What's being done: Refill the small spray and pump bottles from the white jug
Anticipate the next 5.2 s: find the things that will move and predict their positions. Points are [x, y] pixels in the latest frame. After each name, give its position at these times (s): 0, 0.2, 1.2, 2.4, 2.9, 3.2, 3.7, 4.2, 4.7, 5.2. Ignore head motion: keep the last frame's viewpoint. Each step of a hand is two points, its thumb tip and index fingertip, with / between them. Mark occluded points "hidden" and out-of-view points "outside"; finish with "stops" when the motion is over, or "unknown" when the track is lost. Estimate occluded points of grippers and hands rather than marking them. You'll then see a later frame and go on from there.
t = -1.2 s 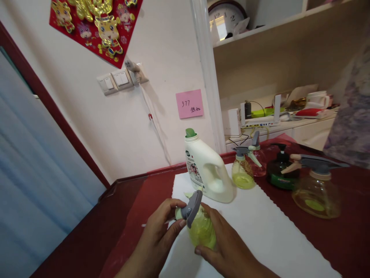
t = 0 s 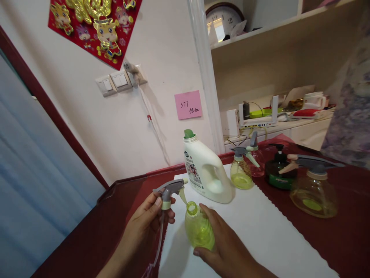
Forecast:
grey trigger spray head with dip tube: [169, 191] [170, 190] [146, 147] [190, 197] [193, 196] [194, 197] [192, 200] [192, 201] [192, 204] [191, 205]
yellow-green ribbed spray bottle body: [199, 228] [199, 229] [199, 229] [201, 229] [204, 231] [197, 235] [196, 236] [193, 239] stops
left hand: [166, 195]/[170, 193] [167, 195]/[170, 191] [148, 162]/[148, 160] [195, 208]/[192, 199] [195, 209]/[195, 197] [194, 212]/[195, 199] [194, 212]/[195, 198] [200, 217]/[193, 197] [198, 215]/[196, 204] [196, 213]/[196, 204]
right hand: [203, 251]/[201, 206] [203, 251]/[201, 206] [203, 253]/[200, 206] [202, 252]/[199, 206] [201, 243]/[201, 205] [213, 223]/[216, 198] [196, 201]/[187, 188] [190, 201]/[189, 198] [189, 199]/[187, 187] [197, 204]/[190, 208]

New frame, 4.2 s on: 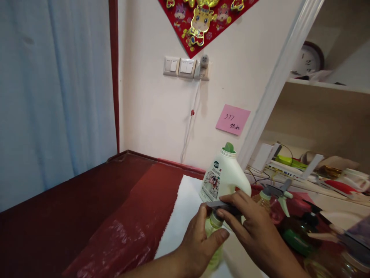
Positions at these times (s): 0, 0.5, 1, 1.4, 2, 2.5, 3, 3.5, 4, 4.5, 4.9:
left hand: [227, 230]/[222, 207] [227, 227]/[224, 215] [225, 225]/[223, 215] [224, 221]/[223, 211] [224, 216]/[228, 210] [225, 220]/[231, 210] [222, 219]/[229, 205] [223, 221]/[226, 214] [220, 217]/[225, 212] [224, 219]/[228, 209] [222, 222]/[228, 214]
right hand: [222, 210]/[219, 206] [231, 210]/[226, 195] [250, 221]/[233, 219] [237, 226]/[224, 209] [221, 213]/[214, 201] [222, 215]/[215, 201] [221, 214]/[215, 202] [220, 214]/[217, 195] [227, 218]/[212, 202] [220, 211]/[221, 201] [221, 228]/[211, 209]

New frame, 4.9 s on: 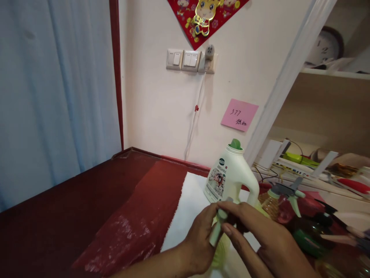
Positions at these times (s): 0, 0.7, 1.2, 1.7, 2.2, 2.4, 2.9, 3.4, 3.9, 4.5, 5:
grey trigger spray head with dip tube: [224, 214] [221, 208] [223, 206] stops
left hand: [230, 221]/[235, 212] [233, 225]/[228, 206] [239, 232]/[230, 203] [234, 224]/[238, 211] [234, 223]/[238, 208] [237, 228]/[237, 206] [236, 226]/[234, 207] stops
right hand: [229, 228]/[218, 207] [227, 210]/[221, 201] [228, 212]/[224, 206] [228, 210]/[225, 204] [228, 209]/[225, 204] [227, 210]/[225, 204] [226, 209]/[224, 203] [224, 210]/[224, 201] [224, 210]/[223, 201] [224, 209]/[224, 201] [226, 210]/[222, 209]

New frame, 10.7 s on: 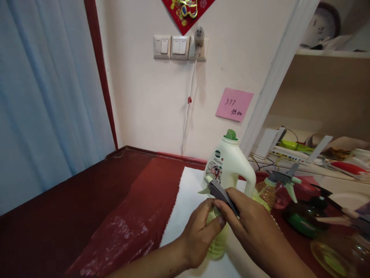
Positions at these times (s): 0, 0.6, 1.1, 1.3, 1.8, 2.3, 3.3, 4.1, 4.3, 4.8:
grey trigger spray head with dip tube: [218, 192] [217, 192] [217, 191] [217, 192] [219, 195] [223, 199] stops
left hand: [226, 215]/[228, 215] [226, 215]/[227, 213] [224, 213]/[226, 209] [225, 214]/[227, 213] [225, 214]/[226, 208] [224, 215]/[227, 209] [230, 218]/[228, 207] [228, 213]/[233, 207] [238, 220]/[227, 202] [230, 212]/[233, 201]
right hand: [217, 201]/[227, 212] [216, 200]/[227, 211] [215, 197]/[225, 209] [216, 199]/[226, 212] [244, 203]/[218, 192] [232, 205]/[217, 194] [222, 202]/[219, 193] stops

